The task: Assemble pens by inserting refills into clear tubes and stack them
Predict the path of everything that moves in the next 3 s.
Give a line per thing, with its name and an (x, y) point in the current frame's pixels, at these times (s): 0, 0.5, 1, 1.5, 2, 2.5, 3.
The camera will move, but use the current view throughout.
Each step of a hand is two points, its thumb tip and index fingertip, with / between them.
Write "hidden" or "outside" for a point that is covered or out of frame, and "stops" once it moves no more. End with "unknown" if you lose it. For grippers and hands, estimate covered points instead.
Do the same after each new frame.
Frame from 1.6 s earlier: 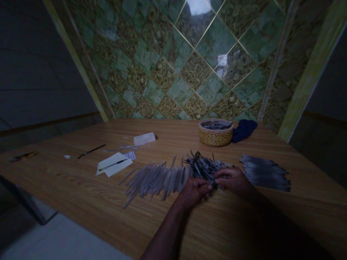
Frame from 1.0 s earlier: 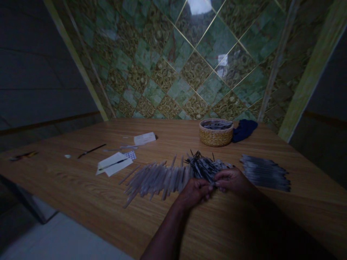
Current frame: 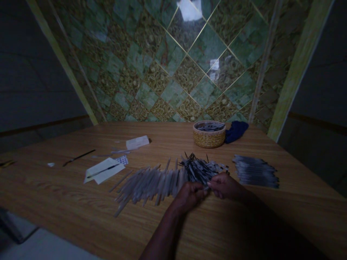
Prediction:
left hand: (208, 192)/(204, 199) (208, 189)/(207, 194) (210, 190)/(209, 193) (207, 188)/(208, 192) (207, 189)/(209, 190) (203, 190)/(205, 192) (204, 189)/(204, 193)
right hand: (207, 183)/(214, 192) (207, 179)/(212, 188) (206, 182)/(209, 184) (207, 177)/(213, 186) (207, 180)/(213, 187) (210, 174)/(215, 184) (210, 176)/(211, 179)

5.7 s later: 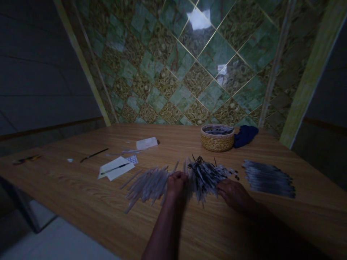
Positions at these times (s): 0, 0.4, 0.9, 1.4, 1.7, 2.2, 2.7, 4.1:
clear pen tube: (183, 175) (189, 178) (193, 181) (197, 185) (198, 187) (202, 188) (201, 188) (208, 196)
thin black pen refill: hidden hidden (213, 180) (218, 171) (216, 169) (216, 169) (214, 185) (213, 182)
left hand: (188, 175)/(186, 179) (195, 176)/(194, 169) (196, 175)/(198, 173) (203, 177)/(202, 174) (206, 179)/(205, 178) (208, 184)/(212, 183) (207, 181)/(207, 182) (216, 191)/(216, 193)
right hand: (221, 190)/(219, 194) (215, 192)/(213, 196) (215, 183)/(212, 186) (227, 171)/(226, 170) (223, 170)/(222, 168) (217, 170)/(216, 171) (219, 188)/(218, 191) (215, 174)/(214, 172)

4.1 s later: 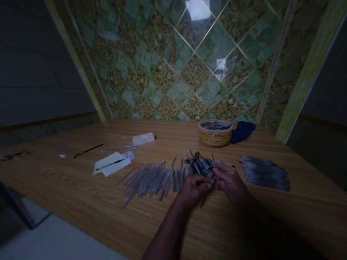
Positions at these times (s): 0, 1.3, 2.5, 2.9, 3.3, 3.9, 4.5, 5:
left hand: (214, 186)/(213, 188) (211, 184)/(210, 189) (214, 195)/(207, 199) (212, 194)/(206, 197) stops
right hand: (213, 170)/(212, 167) (213, 170)/(212, 169) (218, 184)/(218, 182) (216, 183)/(220, 185) (214, 177)/(222, 188) (212, 180)/(217, 184) (212, 176)/(220, 186) (212, 181)/(217, 186)

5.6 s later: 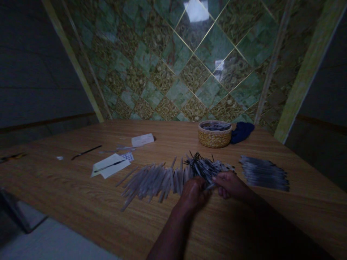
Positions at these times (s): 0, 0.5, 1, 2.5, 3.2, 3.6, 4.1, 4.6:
clear pen tube: (208, 187) (179, 172) (172, 169) (173, 169) (173, 168) (175, 168) stops
left hand: (206, 192)/(204, 193) (187, 168)/(186, 174) (182, 164)/(181, 171) (181, 165)/(181, 170) (182, 165)/(181, 170) (183, 166)/(183, 171) (185, 166)/(184, 171) (182, 164)/(181, 168)
right hand: (211, 176)/(218, 186) (213, 188)/(213, 191) (210, 194)/(207, 195) (209, 197)/(204, 193) (217, 184)/(213, 185) (217, 184)/(213, 185) (212, 184)/(213, 185) (206, 190)/(205, 191)

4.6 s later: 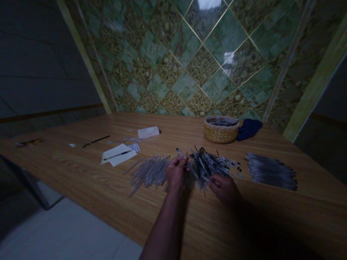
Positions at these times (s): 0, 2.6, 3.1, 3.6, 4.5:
clear pen tube: (182, 160) (209, 183) (206, 187) (202, 185) (245, 151)
left hand: (187, 157)/(185, 160) (210, 181)/(205, 185) (208, 183)/(204, 187) (202, 171)/(197, 177) (202, 169)/(200, 178)

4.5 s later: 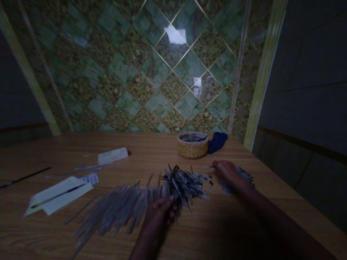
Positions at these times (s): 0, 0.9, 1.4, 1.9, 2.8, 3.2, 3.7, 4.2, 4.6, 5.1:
clear pen tube: (215, 167) (227, 166) hidden hidden hidden hidden hidden hidden hidden hidden
clear pen tube: hidden hidden hidden hidden hidden hidden (158, 203) (162, 197) (159, 193) (150, 194)
right hand: (219, 170)/(215, 170) (230, 165)/(228, 165) (195, 199)/(196, 204) (189, 205)/(190, 208) (190, 206)/(191, 206) (189, 206)/(191, 206) (192, 205)/(193, 209) (191, 201)/(192, 206) (186, 208)/(189, 211) (188, 220)/(190, 222)

